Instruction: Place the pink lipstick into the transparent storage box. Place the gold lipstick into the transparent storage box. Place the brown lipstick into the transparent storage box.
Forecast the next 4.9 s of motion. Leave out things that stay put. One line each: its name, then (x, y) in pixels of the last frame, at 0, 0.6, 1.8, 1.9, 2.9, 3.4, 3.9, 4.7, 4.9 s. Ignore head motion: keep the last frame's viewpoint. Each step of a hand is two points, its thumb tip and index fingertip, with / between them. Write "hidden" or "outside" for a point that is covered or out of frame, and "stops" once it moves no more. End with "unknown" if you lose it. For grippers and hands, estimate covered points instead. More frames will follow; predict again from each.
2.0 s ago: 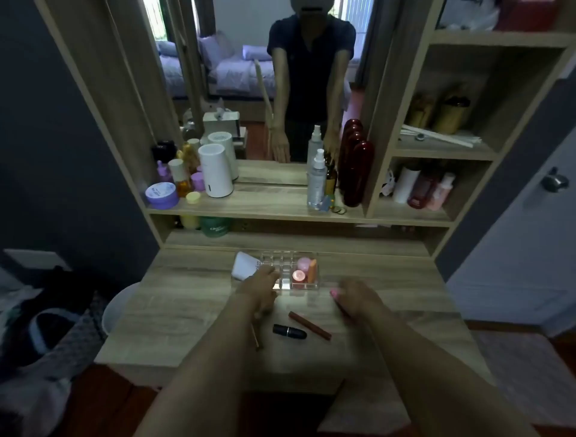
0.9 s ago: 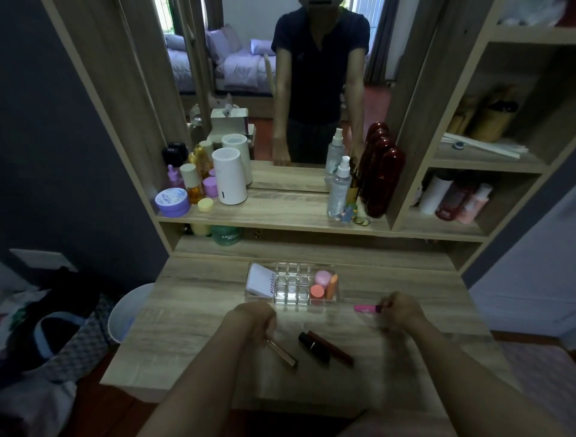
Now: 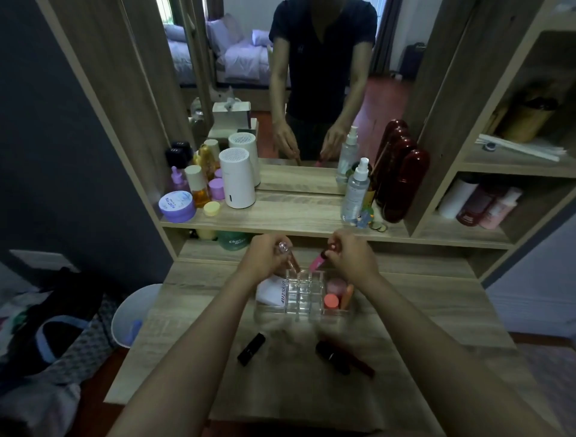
pink lipstick: (321, 259) (308, 270) stops
slim brown lipstick: (351, 360) (351, 360) (351, 360) (351, 360) (342, 278) (326, 261) (327, 265) (314, 272) (314, 273)
left hand: (286, 256)/(289, 248) (290, 262)/(296, 253) (304, 301)/(308, 300) (295, 319)/(299, 315) (254, 303)/(254, 296) (254, 300)/(255, 297) (253, 300)/(255, 295) (248, 306)/(250, 312) (256, 326)/(255, 328)
right hand: (326, 252)/(329, 245) (309, 261)/(307, 256) (370, 334)/(370, 333) (362, 351)/(362, 347) (344, 285)/(347, 282) (327, 270)/(329, 262) (338, 266)/(334, 263) (321, 268)/(315, 267) (321, 271)/(314, 264)

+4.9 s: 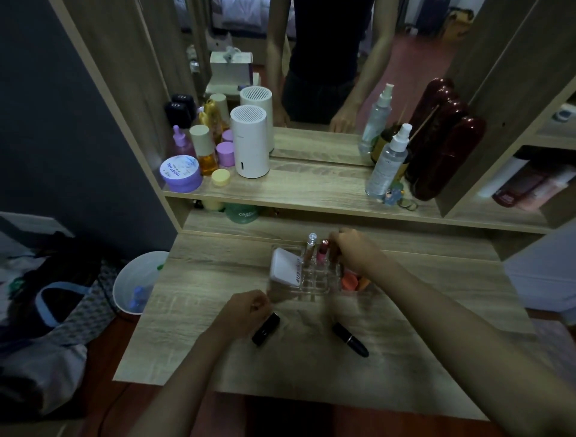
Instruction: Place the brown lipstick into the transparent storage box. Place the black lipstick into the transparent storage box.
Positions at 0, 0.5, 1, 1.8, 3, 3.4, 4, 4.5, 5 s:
square black lipstick: (265, 330) (275, 316) (303, 256) (310, 261) (309, 264) stops
rounded black lipstick: (350, 340) (350, 340) (345, 335) (324, 261) (321, 267) stops
left hand: (270, 305)/(268, 308) (278, 326)/(279, 312) (306, 262)/(302, 251) (303, 264)/(313, 260) (305, 268)/(310, 261) (317, 248)/(310, 234) (307, 252)/(308, 233) (300, 244)/(303, 230) (254, 259)/(256, 255)
right hand: (342, 251)/(332, 242) (352, 295)/(350, 286) (346, 339)/(352, 337) (335, 264)/(323, 249) (325, 265)/(315, 255) (342, 244)/(340, 232) (342, 240)/(338, 236) (341, 243)/(342, 232) (388, 275)/(385, 281)

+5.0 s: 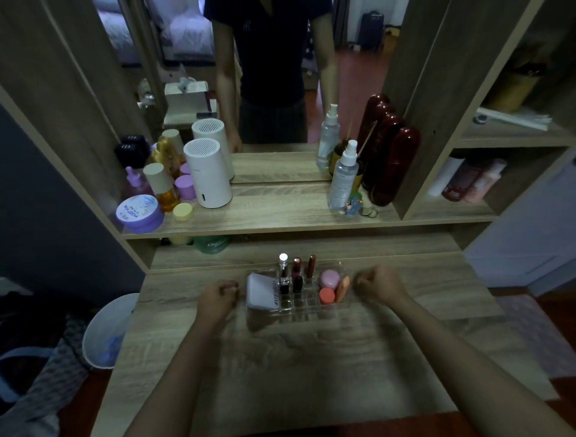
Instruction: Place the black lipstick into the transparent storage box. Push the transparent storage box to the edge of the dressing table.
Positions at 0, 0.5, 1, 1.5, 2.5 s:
pink lipstick: (296, 267) (296, 267) (316, 266) (375, 263) (430, 258)
gold lipstick: (284, 266) (284, 266) (304, 264) (367, 261) (426, 255)
slim brown lipstick: (311, 267) (311, 267) (330, 266) (389, 263) (447, 258)
square black lipstick: (284, 287) (284, 287) (304, 286) (363, 282) (419, 276)
rounded black lipstick: (297, 284) (297, 284) (317, 282) (375, 279) (432, 273)
transparent storage box: (298, 291) (297, 292) (314, 291) (369, 287) (423, 281)
left hand: (229, 289)/(231, 284) (243, 304)/(244, 296) (264, 304)/(266, 298) (321, 298)/(324, 293) (378, 290)/(378, 286)
right hand: (362, 282)/(361, 288) (351, 299)/(353, 310) (371, 294)/(369, 306) (428, 293)/(426, 299) (483, 287)/(484, 299)

